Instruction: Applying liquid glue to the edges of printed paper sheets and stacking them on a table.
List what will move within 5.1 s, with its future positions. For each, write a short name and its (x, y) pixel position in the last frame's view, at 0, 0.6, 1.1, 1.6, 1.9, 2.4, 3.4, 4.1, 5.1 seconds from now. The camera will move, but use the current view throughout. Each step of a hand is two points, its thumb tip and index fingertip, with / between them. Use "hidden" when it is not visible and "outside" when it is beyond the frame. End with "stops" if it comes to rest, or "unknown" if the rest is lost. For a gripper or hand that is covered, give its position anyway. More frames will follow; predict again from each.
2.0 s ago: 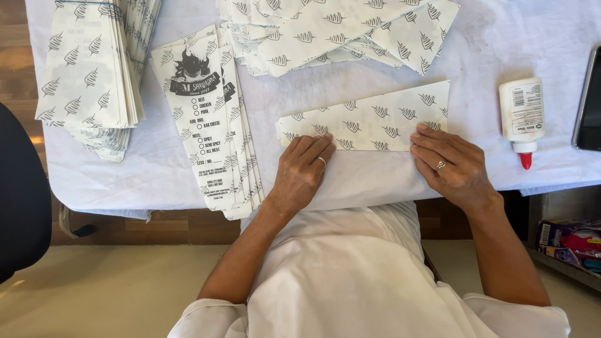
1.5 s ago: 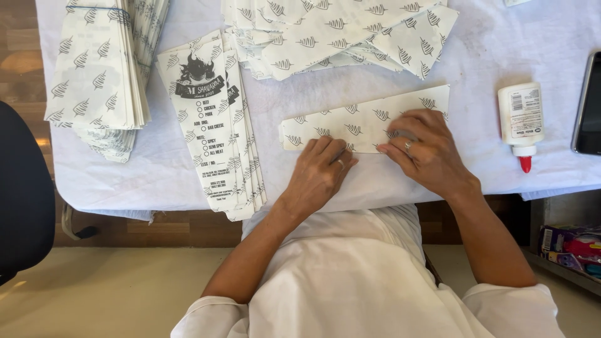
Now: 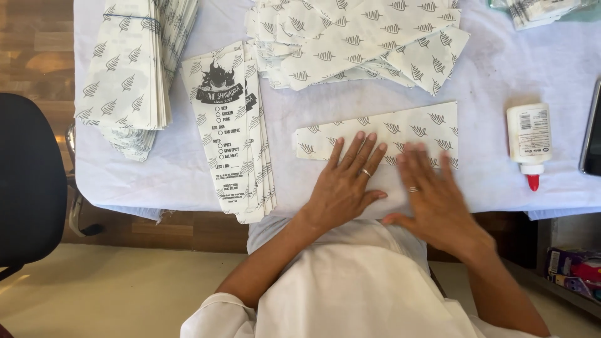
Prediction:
white glue bottle with red tip: (530, 140) (530, 140) (530, 140) (530, 140) (514, 124) (547, 136) (509, 141) (355, 151) (516, 137)
leaf-printed paper wrapper: (383, 137) (381, 183) (384, 180) (216, 124) (222, 127) stops
leaf-printed paper wrapper: (362, 47) (362, 47) (386, 74) (371, 133) (363, 135) (372, 128) (378, 128) (365, 127) (364, 132)
left hand: (385, 185)/(382, 144) (361, 207)/(374, 193) (371, 200)/(390, 193) (206, 140)/(186, 123) (267, 136)/(268, 125) (346, 156)/(342, 139) (338, 125)/(328, 129) (330, 118)/(329, 121) (316, 158)/(322, 154)
right hand: (388, 217)/(402, 155) (379, 69)/(383, 28) (398, 75)/(386, 66) (349, 159)/(351, 139) (489, 127)/(514, 104) (532, 139)/(568, 125) (500, 143)/(532, 141) (350, 161)/(369, 146) (459, 140)/(452, 142)

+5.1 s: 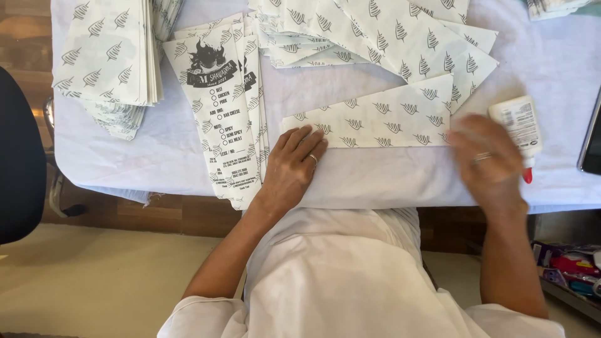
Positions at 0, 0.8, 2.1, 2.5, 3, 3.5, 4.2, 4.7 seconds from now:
white glue bottle with red tip: (519, 131) (519, 131) (519, 131) (519, 131) (519, 131) (519, 131) (518, 144) (482, 132)
leaf-printed paper wrapper: (373, 120) (372, 121) (371, 117) (376, 120) (376, 161) (231, 109) stops
leaf-printed paper wrapper: (415, 42) (415, 42) (415, 42) (415, 42) (414, 40) (399, 30) (357, 119) (361, 112)
left hand: (316, 146)/(323, 142) (316, 148)/(323, 146) (364, 145)/(337, 99) (377, 176)/(364, 115) (345, 189)/(365, 176) (226, 138)/(196, 119) (341, 141)/(338, 128) (336, 136)/(332, 140)
right hand: (464, 134)/(457, 135) (420, 141)/(414, 143) (379, 147)/(396, 87) (393, 183)/(424, 117) (445, 93)/(471, 55) (432, 75)/(425, 58) (512, 149)/(552, 126) (470, 147)/(497, 123)

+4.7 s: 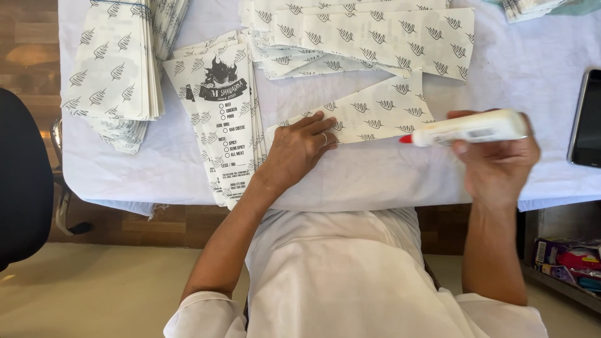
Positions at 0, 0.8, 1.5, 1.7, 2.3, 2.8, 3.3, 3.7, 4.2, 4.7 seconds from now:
white glue bottle with red tip: (470, 129) (402, 134) (493, 124) (467, 125) (327, 139) (444, 103) (486, 118) stops
left hand: (332, 140)/(328, 144) (328, 134)/(327, 132) (321, 111)/(316, 119) (321, 110)/(313, 119) (319, 105)/(321, 106) (330, 135)/(326, 132) (305, 148)/(307, 146) (301, 151)/(308, 148) (311, 153)/(319, 144) (343, 130)/(338, 123)
right hand: (460, 143)/(484, 119) (400, 147)/(423, 133) (487, 126)/(516, 130) (461, 129)/(487, 128) (329, 150)/(346, 137) (445, 100)/(456, 91) (407, 137)/(408, 139) (394, 135)/(396, 137) (393, 138)/(385, 136) (359, 134)/(361, 107)

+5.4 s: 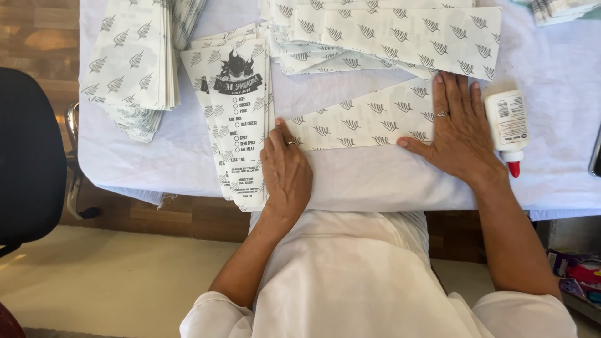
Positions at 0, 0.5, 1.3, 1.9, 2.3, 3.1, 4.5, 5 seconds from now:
white glue bottle with red tip: (508, 127) (508, 127) (508, 127) (508, 119) (563, 129) (479, 140) (404, 138) (367, 138)
leaf-printed paper wrapper: (368, 120) (375, 143) (237, 116) stops
leaf-printed paper wrapper: (415, 36) (415, 36) (416, 44) (383, 126) (388, 118) (386, 119) (388, 118) (387, 109)
left hand: (282, 147)/(278, 120) (388, 203)/(386, 136) (239, 121)/(211, 94) (364, 151)/(361, 135) (364, 136)/(363, 134) (360, 125)/(350, 122) (352, 108)/(348, 110) (353, 114)/(349, 113)
right hand: (399, 140)/(439, 75) (425, 72)/(444, 59) (407, 79)/(423, 43) (478, 136)/(504, 111) (526, 137)/(556, 130) (468, 148)/(511, 136) (396, 146)/(423, 134) (368, 148)/(394, 131)

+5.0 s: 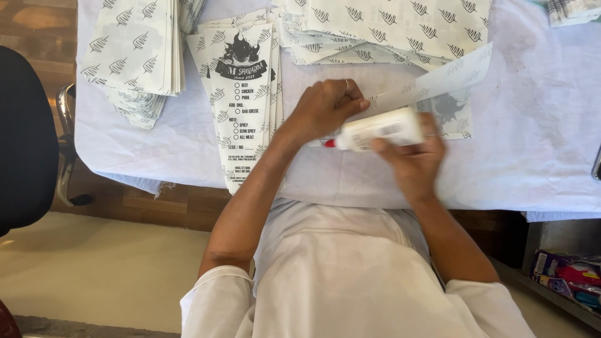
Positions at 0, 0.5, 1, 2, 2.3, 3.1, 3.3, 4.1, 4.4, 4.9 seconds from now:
white glue bottle with red tip: (377, 131) (521, 121) (525, 124) (525, 124) (525, 124) (525, 124) (525, 124) (529, 126) (568, 137) (450, 135)
leaf-printed paper wrapper: (399, 101) (399, 111) (396, 116) (396, 112) (399, 109) (401, 170) (339, 148) (248, 104) stops
leaf-printed paper wrapper: (399, 23) (399, 23) (399, 23) (399, 23) (399, 23) (403, 17) (407, 41) (390, 116) stops
left hand: (365, 104)/(360, 104) (369, 138)/(363, 138) (334, 143)/(335, 141) (387, 136)/(382, 125) (415, 160)/(384, 94) (360, 187)/(386, 177) (306, 152)/(296, 147) (354, 137)/(357, 116) (351, 139)/(353, 124) (346, 109)/(338, 109)
right hand: (378, 141)/(406, 124) (521, 108)/(541, 96) (427, 136)/(426, 134) (414, 132)/(443, 76) (417, 131)/(459, 72) (415, 62)/(425, 22) (438, 69)/(420, 61) (524, 141)/(543, 128) (547, 148)/(570, 125) (445, 142)/(467, 133)

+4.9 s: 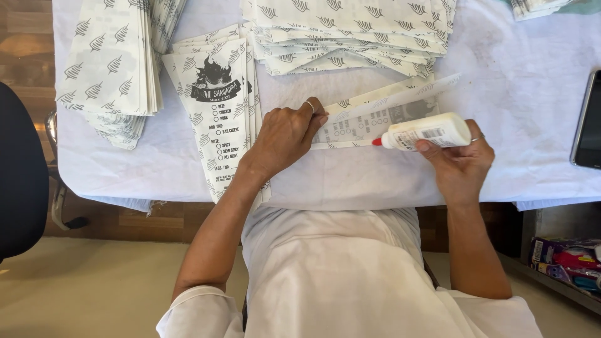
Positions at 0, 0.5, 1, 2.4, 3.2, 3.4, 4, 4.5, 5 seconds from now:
white glue bottle with red tip: (424, 133) (520, 131) (426, 131) (487, 115) stops
left hand: (322, 115)/(315, 116) (321, 113)/(313, 117) (316, 107)/(311, 112) (303, 145)/(306, 144) (304, 151)/(317, 144) (326, 161)/(327, 145) (321, 164)/(318, 148) (337, 134)/(325, 113) (361, 163)/(353, 119)
right hand: (422, 141)/(442, 130) (515, 134)/(544, 126) (422, 137)/(442, 126) (415, 140)/(415, 141) (405, 146)/(396, 139) (390, 156)/(394, 143) (375, 139)/(389, 84) (375, 143)/(390, 82) (359, 212)/(369, 138)

